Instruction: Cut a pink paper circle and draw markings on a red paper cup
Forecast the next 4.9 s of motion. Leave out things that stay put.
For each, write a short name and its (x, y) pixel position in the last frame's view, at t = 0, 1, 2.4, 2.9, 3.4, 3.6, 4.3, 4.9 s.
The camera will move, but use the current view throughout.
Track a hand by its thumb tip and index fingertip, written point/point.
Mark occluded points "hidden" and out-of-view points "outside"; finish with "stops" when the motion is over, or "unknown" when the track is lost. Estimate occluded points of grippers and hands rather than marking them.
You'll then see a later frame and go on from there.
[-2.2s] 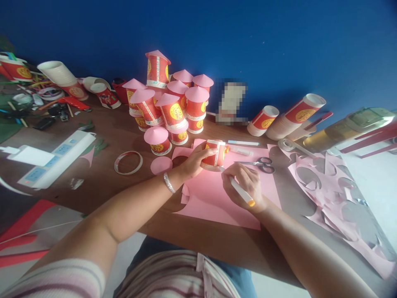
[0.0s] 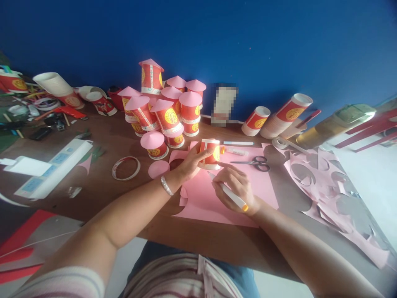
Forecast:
white marker with orange end: (231, 194) (235, 189) (235, 189) (235, 188) (236, 188) (237, 190) (234, 190) (234, 189)
right hand: (216, 181)/(214, 187) (221, 173)/(220, 179) stops

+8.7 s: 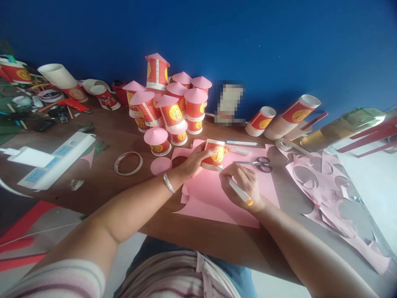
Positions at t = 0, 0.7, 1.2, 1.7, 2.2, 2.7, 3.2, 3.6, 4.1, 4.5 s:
white marker with orange end: (239, 190) (237, 191) (236, 191) (238, 194) (234, 194) (233, 192) (230, 195) (233, 194) (235, 190) (237, 189)
left hand: (217, 148)/(220, 150) (216, 147)/(219, 149) (217, 148)/(221, 149) (218, 147)/(222, 149) (217, 146)/(218, 147) (212, 139)/(219, 144) (212, 141)/(217, 144) (216, 146)/(216, 149) stops
right hand: (224, 172)/(224, 180) (225, 173)/(223, 182) (223, 174)/(222, 182) (223, 176)/(222, 183) (221, 177)/(219, 185) (216, 179)/(215, 180) (215, 182)/(213, 181) (218, 179)/(216, 180) (222, 173)/(220, 178) (223, 173)/(221, 181)

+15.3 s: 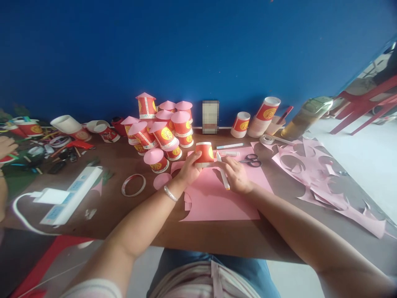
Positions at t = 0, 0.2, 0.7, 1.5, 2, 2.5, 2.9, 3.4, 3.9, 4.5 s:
white marker with orange end: (223, 172) (227, 165) (224, 169) (226, 143) (218, 130) (226, 135) (231, 181) (238, 175) (235, 174) (239, 170)
right hand: (217, 168)/(210, 163) (218, 164)/(215, 158) (214, 167)/(212, 161) (221, 144)/(216, 138) (219, 132)/(212, 127) (221, 138)/(216, 133) (223, 179)/(217, 172) (229, 172)/(225, 168) (227, 171)/(223, 168) (231, 166)/(228, 165)

